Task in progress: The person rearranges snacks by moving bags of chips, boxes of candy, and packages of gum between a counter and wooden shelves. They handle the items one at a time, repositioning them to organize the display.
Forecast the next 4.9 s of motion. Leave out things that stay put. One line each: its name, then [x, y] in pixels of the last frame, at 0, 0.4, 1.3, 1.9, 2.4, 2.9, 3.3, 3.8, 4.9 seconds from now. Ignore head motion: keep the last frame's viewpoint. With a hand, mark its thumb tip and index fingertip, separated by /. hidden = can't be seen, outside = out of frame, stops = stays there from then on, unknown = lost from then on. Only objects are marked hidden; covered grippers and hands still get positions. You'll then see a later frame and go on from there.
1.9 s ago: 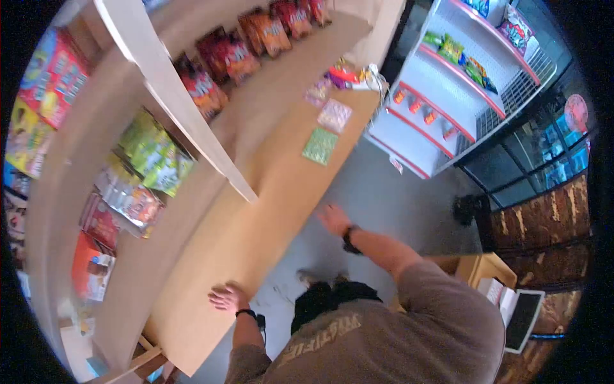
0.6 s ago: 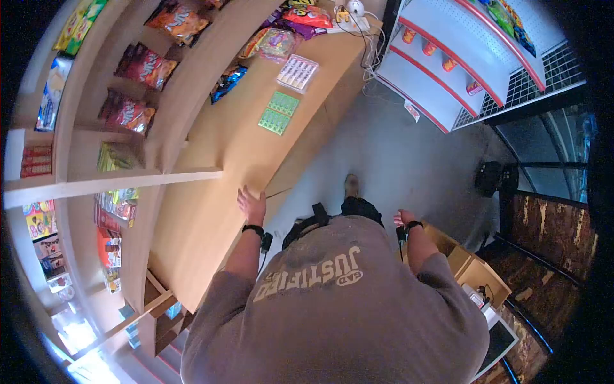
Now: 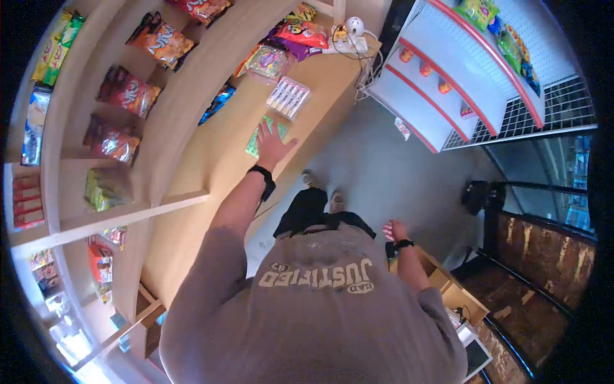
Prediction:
white UHA candy multipack: [288, 98] [291, 93] [321, 42] hidden hidden hidden hidden outside outside
green gum box: [265, 138] [265, 138] [265, 138] [265, 138] [265, 138] [265, 138] [265, 138] [265, 138] [252, 151]
left hand: [297, 141]/[275, 118] [295, 113]/[279, 88] [314, 70]/[293, 33] [225, 66]/[204, 37] [195, 86]/[169, 73] unknown
right hand: [390, 219]/[386, 220] [390, 208]/[387, 210] [315, 51]/[327, 40] unknown

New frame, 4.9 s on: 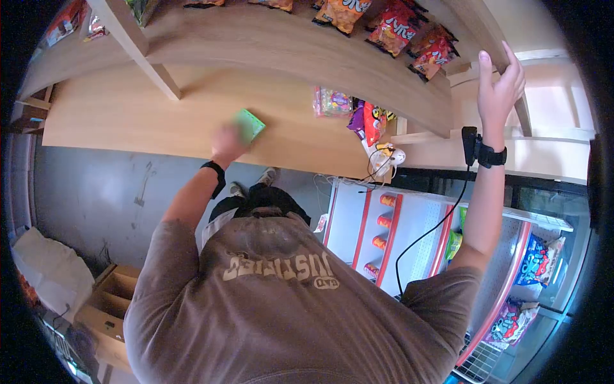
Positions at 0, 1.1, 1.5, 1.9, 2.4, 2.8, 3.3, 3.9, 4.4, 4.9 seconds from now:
pink Hi-Chew candy multipack: [324, 103] [324, 103] [324, 103] [324, 103] [332, 108] [322, 109] [316, 114] [312, 122] [340, 145] [552, 122]
green gum box: [247, 126] [220, 128] stops
clear tub of colorful candy: [337, 101] [332, 100] [293, 127] [276, 122] stops
left hand: [248, 146]/[233, 122] [194, 231]/[183, 227] [204, 216]/[194, 212] [199, 218]/[189, 213] [205, 220]/[195, 216] [202, 222]/[191, 218] [199, 230]/[189, 226] [201, 218]/[190, 212] [202, 205]/[193, 198] [200, 189]/[193, 182]
right hand: [481, 54]/[505, 45] [323, 109]/[349, 96] [295, 143]/[304, 115] [284, 135]/[290, 110] [327, 112]/[322, 118] [302, 128]/[300, 133] [316, 118]/[325, 102] [316, 120]/[317, 119] [350, 149]/[349, 135] [561, 151]/[560, 129]

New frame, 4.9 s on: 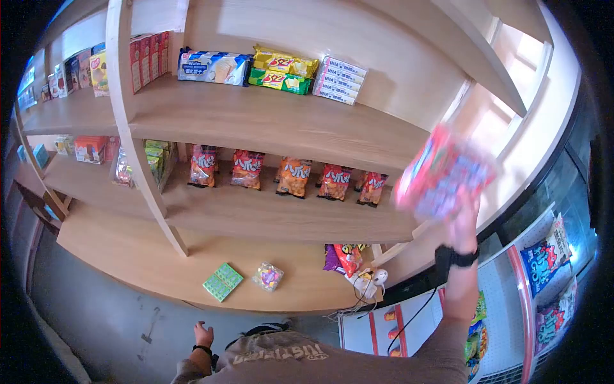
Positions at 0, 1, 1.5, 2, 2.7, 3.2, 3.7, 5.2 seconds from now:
pink Hi-Chew candy multipack: [444, 175] [407, 115] [387, 92] [382, 92] stops
green gum box: [223, 281] [223, 281] [223, 281] [223, 281] [223, 281] [223, 281] [223, 281] [276, 228]
left hand: [210, 329]/[203, 323] [212, 348]/[204, 344] [234, 342]/[224, 340] [239, 340]/[230, 338] [241, 340]/[232, 337] [230, 342]/[222, 338] [242, 303]/[238, 293] [285, 280]/[239, 239]
right hand: [458, 187]/[455, 171] [421, 106]/[420, 90] [401, 88]/[400, 75] [397, 85]/[398, 71] [393, 83]/[398, 75] [402, 78]/[405, 68] [402, 142]/[402, 135] [268, 294]/[265, 248]

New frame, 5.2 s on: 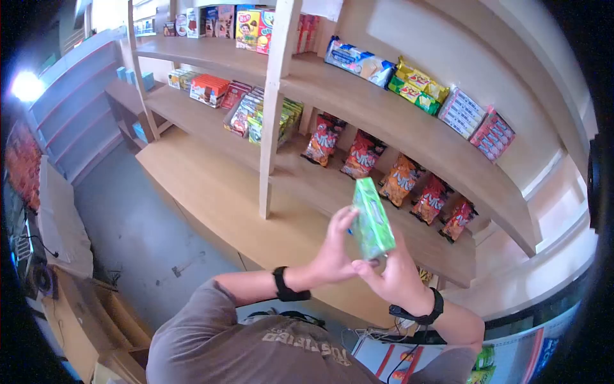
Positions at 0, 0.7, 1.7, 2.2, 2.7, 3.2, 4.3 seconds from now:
green gum box: [372, 221] [544, 173] [515, 167] [512, 163] stops
left hand: [372, 262]/[355, 209] [397, 251]/[408, 232] [393, 229]/[390, 226] [394, 229]/[392, 226] [394, 229]/[392, 226] [390, 229]/[386, 224] [337, 278]/[345, 262]
right hand: [363, 262]/[380, 222] [546, 181]/[550, 169] [523, 168]/[523, 155] [520, 161]/[521, 153] [522, 156]/[523, 147] [515, 204]/[517, 194] [517, 200]/[518, 193]

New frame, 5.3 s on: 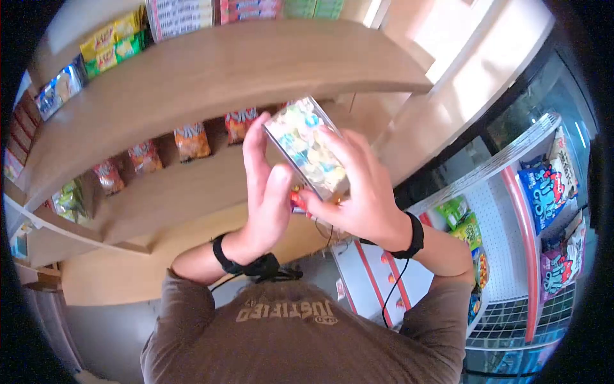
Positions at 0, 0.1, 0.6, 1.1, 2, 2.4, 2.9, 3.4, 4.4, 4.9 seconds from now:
clear tub of colorful candy: [309, 149] [337, 126] [391, 18] [368, 17] [363, 11] stops
left hand: [288, 170]/[264, 118] [287, 192]/[264, 115] [280, 192]/[272, 172] [253, 213]/[242, 199] [259, 206]/[248, 193] [255, 210]/[244, 200] [246, 261]/[243, 256] [222, 333]/[220, 336] [221, 318]/[217, 317] [256, 336]/[252, 333]
right hand: [316, 191]/[327, 127] [349, 172]/[369, 104] [398, 16]/outside [382, 22]/[378, 5] [375, 13]/outside [375, 13]/outside [338, 238]/[324, 227] [302, 274]/[307, 278] [332, 293]/[329, 296] [336, 372]/[331, 372]

